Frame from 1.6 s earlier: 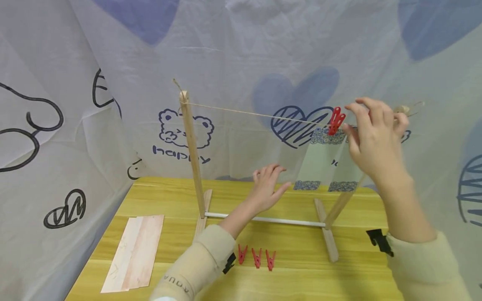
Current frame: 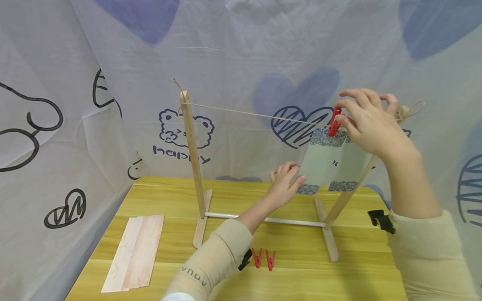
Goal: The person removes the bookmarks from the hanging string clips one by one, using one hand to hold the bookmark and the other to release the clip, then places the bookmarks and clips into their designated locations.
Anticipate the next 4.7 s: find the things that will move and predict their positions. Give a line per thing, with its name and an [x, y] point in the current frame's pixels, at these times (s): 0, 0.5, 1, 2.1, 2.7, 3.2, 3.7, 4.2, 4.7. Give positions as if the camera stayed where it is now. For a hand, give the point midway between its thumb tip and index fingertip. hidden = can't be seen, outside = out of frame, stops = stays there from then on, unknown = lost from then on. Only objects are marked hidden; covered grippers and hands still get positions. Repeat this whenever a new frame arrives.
pale green bookmark with blue patterned ends: [319, 161] [318, 161] [318, 162] [317, 160] [313, 161] [306, 162] [294, 163] [282, 165] [269, 167]
red plastic clip: [335, 122] [335, 122] [335, 122] [339, 115] [344, 109] [349, 110] [350, 120] [350, 133] [346, 146]
left hand: [299, 175] [298, 174] [298, 176] [297, 174] [294, 174] [288, 176] [278, 176] [267, 179] [256, 180]
right hand: [330, 112] [329, 115] [328, 117] [336, 106] [342, 99] [347, 102] [350, 112] [348, 123] [344, 139]

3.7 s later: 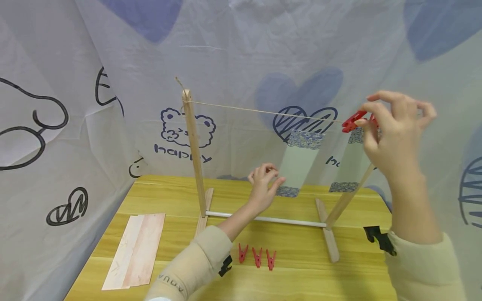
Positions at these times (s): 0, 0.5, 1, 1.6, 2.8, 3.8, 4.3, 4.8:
pale green bookmark with blue patterned ends: [297, 164] [284, 166] [271, 168] [259, 173] [230, 182] [200, 193] [183, 202] [170, 209]
red plastic clip: [354, 120] [354, 134] [350, 148] [346, 162] [332, 183] [322, 200] [315, 212] [308, 225]
left hand: [280, 177] [268, 179] [258, 181] [246, 186] [220, 195] [193, 206] [179, 213] [165, 221]
right hand: [354, 113] [352, 124] [348, 140] [343, 155] [328, 179] [317, 196] [309, 204] [303, 217]

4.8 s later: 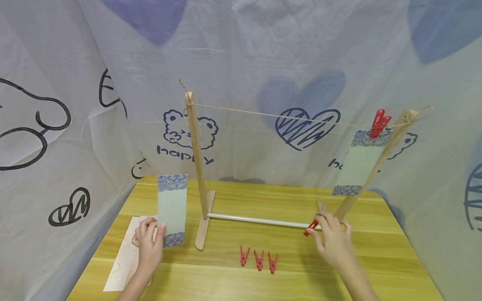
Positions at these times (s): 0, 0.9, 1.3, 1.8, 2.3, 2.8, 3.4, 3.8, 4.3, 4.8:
pale green bookmark with blue patterned ends: [172, 211] [160, 231] [159, 236] [158, 241] [157, 245] stops
red plastic clip: [311, 227] [303, 249] [301, 254] [295, 263] [292, 267] hidden hidden hidden hidden hidden
left hand: [167, 223] [152, 239] [151, 243] [150, 248] [149, 249] stops
right hand: [305, 219] [295, 240] [294, 244] [288, 248] [287, 251] [287, 249] stops

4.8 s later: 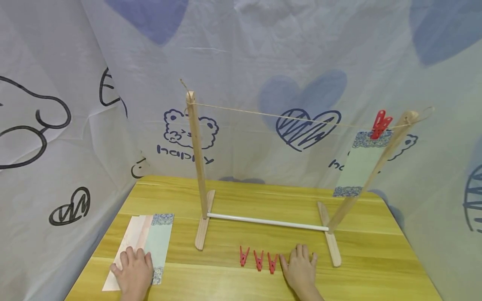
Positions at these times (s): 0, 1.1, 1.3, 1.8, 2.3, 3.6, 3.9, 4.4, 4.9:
left hand: [148, 252] [149, 249] [155, 243] [175, 228] [198, 215] [257, 189] [269, 183] [285, 177] [302, 173]
right hand: [283, 249] [287, 245] [290, 241] [300, 227] [316, 213] [353, 170] [362, 158] [374, 140] [375, 128]

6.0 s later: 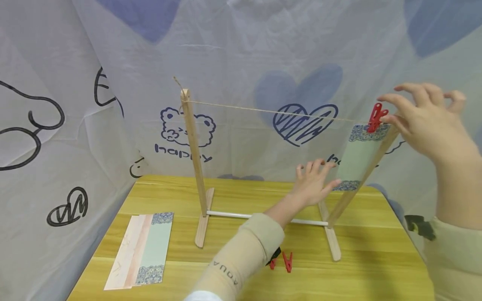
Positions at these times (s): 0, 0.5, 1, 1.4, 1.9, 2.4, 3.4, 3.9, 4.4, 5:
pale green bookmark with blue patterned ends: [357, 157] [357, 157] [357, 158] [356, 160] [355, 159] [355, 158] [346, 157] [341, 157] [331, 160] [312, 162]
red plastic clip: [377, 118] [377, 118] [376, 117] [375, 118] [376, 117] [376, 116] [383, 109] [387, 110] [389, 116] [385, 129]
left hand: [332, 170] [337, 168] [336, 172] [332, 172] [332, 172] [332, 172] [325, 170] [320, 171] [310, 173] [292, 176]
right hand: [374, 109] [371, 106] [369, 107] [370, 108] [369, 111] [371, 110] [385, 101] [388, 100] [392, 106] [383, 123]

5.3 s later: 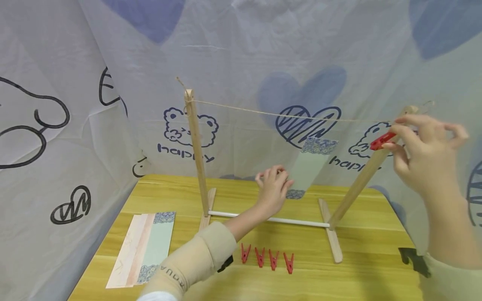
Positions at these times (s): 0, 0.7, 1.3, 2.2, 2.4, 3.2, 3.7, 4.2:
pale green bookmark with blue patterned ends: [307, 168] [288, 174] [269, 177] [243, 186] [235, 188] [212, 197] [201, 204] [190, 213]
red plastic clip: [383, 140] [370, 155] [360, 166] [347, 180] [345, 184] [338, 198] [334, 207] [329, 218]
left hand: [287, 180] [271, 185] [255, 189] [231, 197] [225, 199] [205, 208] [194, 215] [186, 222]
right hand: [382, 133] [367, 151] [355, 163] [342, 178] [339, 182] [333, 195] [329, 203] [320, 212]

